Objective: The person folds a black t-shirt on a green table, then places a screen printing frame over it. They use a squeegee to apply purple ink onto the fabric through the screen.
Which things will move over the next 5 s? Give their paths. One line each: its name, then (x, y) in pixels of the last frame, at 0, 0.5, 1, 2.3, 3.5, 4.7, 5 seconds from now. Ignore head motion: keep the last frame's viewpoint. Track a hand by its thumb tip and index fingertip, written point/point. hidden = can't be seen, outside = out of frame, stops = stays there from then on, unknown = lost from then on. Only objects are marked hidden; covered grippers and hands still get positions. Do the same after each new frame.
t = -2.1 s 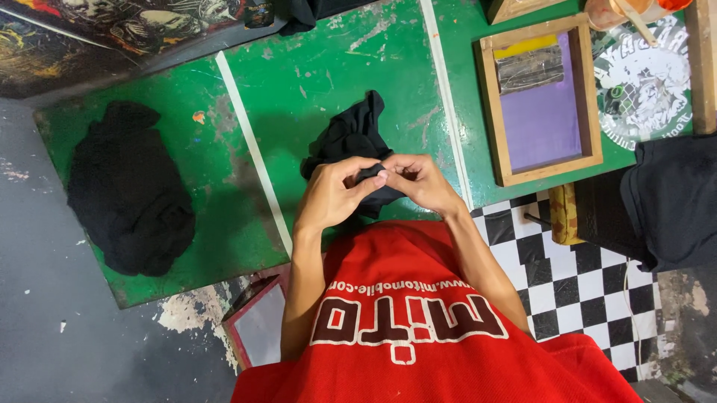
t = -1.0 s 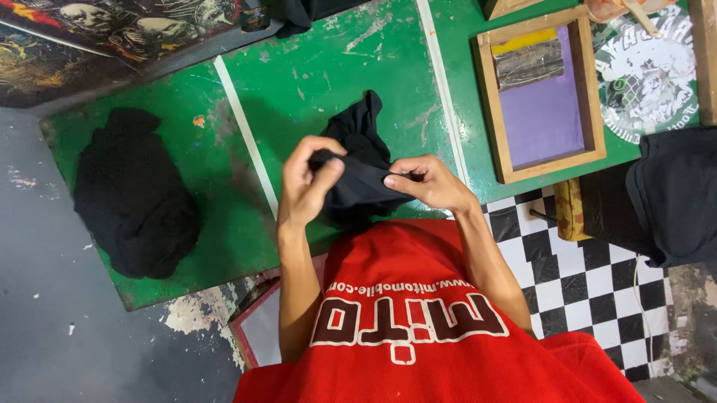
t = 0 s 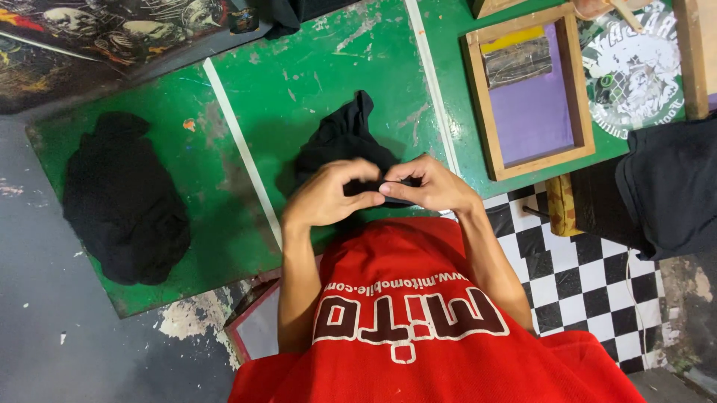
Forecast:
black t-shirt: (350, 148) (356, 152) (358, 149) (350, 149) (349, 150) (356, 156) (360, 158)
left hand: (382, 199)/(385, 179) (357, 184)/(355, 184) (358, 187)/(354, 170) (342, 182)/(346, 170) (357, 209)/(359, 184) (341, 202)/(340, 214) (343, 208)/(347, 212)
right hand: (383, 191)/(387, 199) (382, 196)/(386, 201) (379, 191)/(389, 198) (429, 152)/(434, 111) (385, 200)/(384, 199) (395, 200)/(404, 206) (396, 203)/(401, 208)

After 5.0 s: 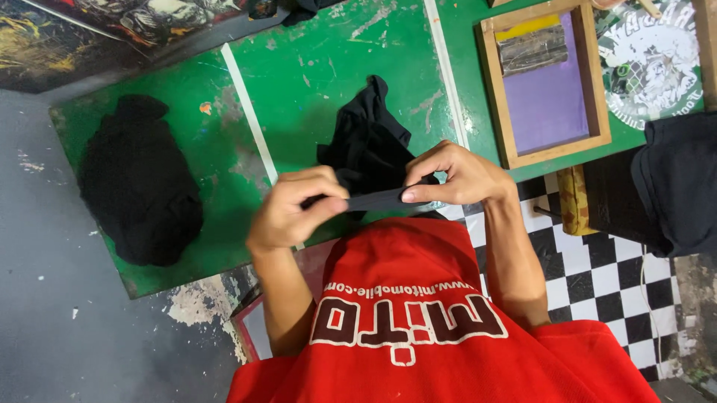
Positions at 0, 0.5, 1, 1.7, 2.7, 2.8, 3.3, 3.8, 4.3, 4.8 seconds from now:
black t-shirt: (366, 151) (371, 157) (371, 162) (365, 155) (377, 141) (378, 138) (389, 105) (372, 143) (351, 142) (329, 152)
left hand: (348, 201)/(352, 205) (337, 214)/(334, 219) (334, 204)/(332, 215) (356, 199)/(357, 200) (414, 196)/(366, 157) (391, 170)/(360, 149) (216, 112)/(198, 76) (403, 169)/(398, 164) (402, 167)/(403, 167) (394, 168)/(398, 172)
right hand: (402, 198)/(406, 204) (408, 198)/(414, 205) (406, 201)/(415, 208) (397, 201)/(411, 206) (408, 126)/(402, 141) (419, 123)/(406, 135) (567, 94)/(546, 79) (456, 140)/(461, 123) (429, 140)/(434, 133) (389, 193)/(387, 132)

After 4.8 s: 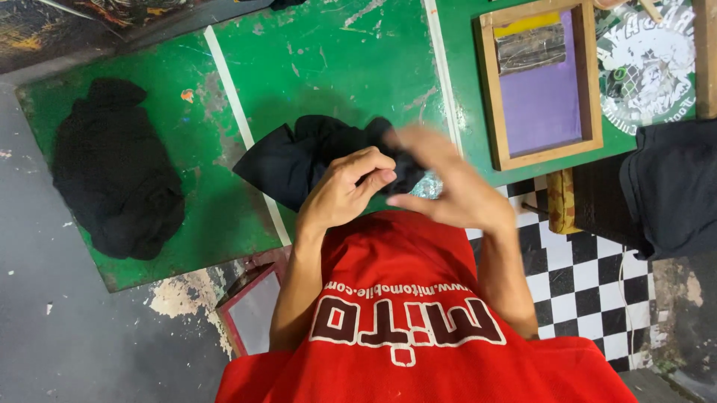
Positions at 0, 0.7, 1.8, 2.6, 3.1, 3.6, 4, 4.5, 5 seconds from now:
black t-shirt: (325, 154) (379, 150) (357, 132) (366, 134) (357, 131) stops
left hand: (392, 172)/(396, 176) (387, 171)/(364, 133) (413, 217)/(415, 197) (398, 174)/(399, 179) (380, 178)/(378, 177) (367, 181)/(371, 176) (369, 186)/(369, 185) (365, 193)/(365, 185) (357, 183)/(358, 178)
right hand: (387, 199)/(385, 137) (472, 158)/(466, 147) (429, 208)/(429, 202) (470, 186)/(482, 123) (426, 178)/(420, 172) (407, 178)/(405, 172) (376, 191)/(376, 188) (368, 196)/(365, 194) (397, 155)/(395, 163)

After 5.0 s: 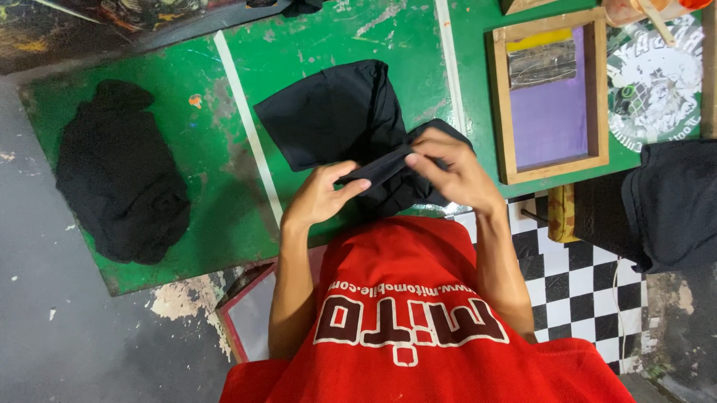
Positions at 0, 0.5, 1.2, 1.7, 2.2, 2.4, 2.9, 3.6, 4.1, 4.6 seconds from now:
black t-shirt: (370, 137) (373, 137) (390, 137) (382, 169) (382, 168) (388, 171) (401, 180) (388, 159) (386, 170) (393, 179)
left hand: (365, 184)/(366, 179) (364, 161)/(375, 150) (383, 183)/(387, 169) (345, 161)/(337, 132) (406, 215)/(381, 182) (392, 197)/(375, 199) (367, 180)/(365, 171) (357, 200)/(357, 189) (353, 206)/(353, 193) (402, 221)/(365, 196)
right hand: (408, 158)/(406, 166) (450, 137)/(452, 124) (422, 191)/(423, 160) (412, 218)/(401, 210) (395, 191)/(392, 213) (393, 207)/(389, 178) (455, 163)/(457, 158) (440, 186)/(427, 179) (421, 192)/(416, 204) (406, 214)/(410, 216)

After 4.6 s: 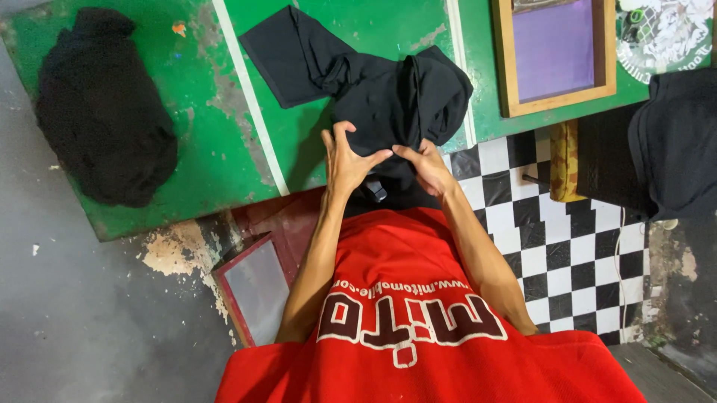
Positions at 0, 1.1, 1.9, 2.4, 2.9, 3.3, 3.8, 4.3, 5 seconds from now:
black t-shirt: (381, 110) (402, 109) (397, 103) (417, 109) (418, 115) (402, 116) (390, 137) (397, 179) (405, 161)
left hand: (390, 155)/(352, 129) (420, 138)/(414, 131) (421, 120)/(425, 117) (386, 90)/(386, 84) (349, 73)/(347, 73) (336, 114)/(333, 102) (342, 143)/(334, 116) (353, 174)/(354, 173) (334, 176)/(330, 171)
right hand: (394, 148)/(399, 151) (412, 146)/(425, 132) (436, 138)/(434, 88) (491, 58)/(488, 62) (474, 106)/(478, 100) (460, 55)/(464, 53) (419, 133)/(420, 110) (429, 166)/(433, 167) (495, 132)/(492, 129)

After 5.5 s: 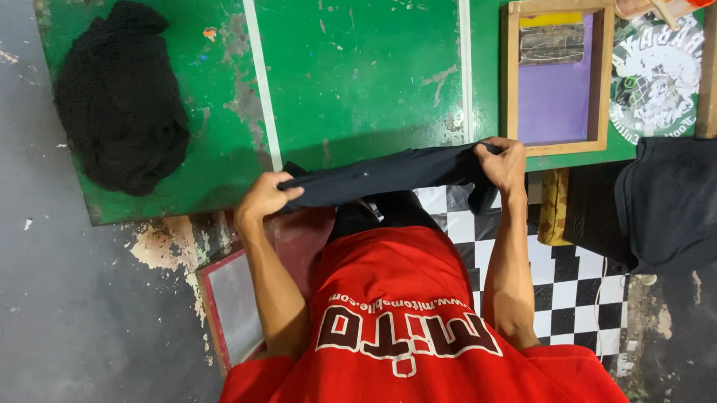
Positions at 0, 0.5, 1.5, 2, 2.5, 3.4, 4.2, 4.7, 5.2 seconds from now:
black t-shirt: (381, 177) (373, 148) (359, 53) (338, 49) (342, 100) (364, 96) (364, 96) (378, 97) (369, 94)
left hand: (302, 191)/(299, 186) (281, 132)/(280, 127) outside (250, 34)/(237, 28) (272, 165)/(271, 166) (286, 164)/(272, 155) outside outside outside
right hand: (479, 148)/(476, 148) (463, 115)/(459, 111) outside outside outside outside (419, 61)/(441, 45) (443, 171)/(446, 169) (446, 176)/(447, 178)

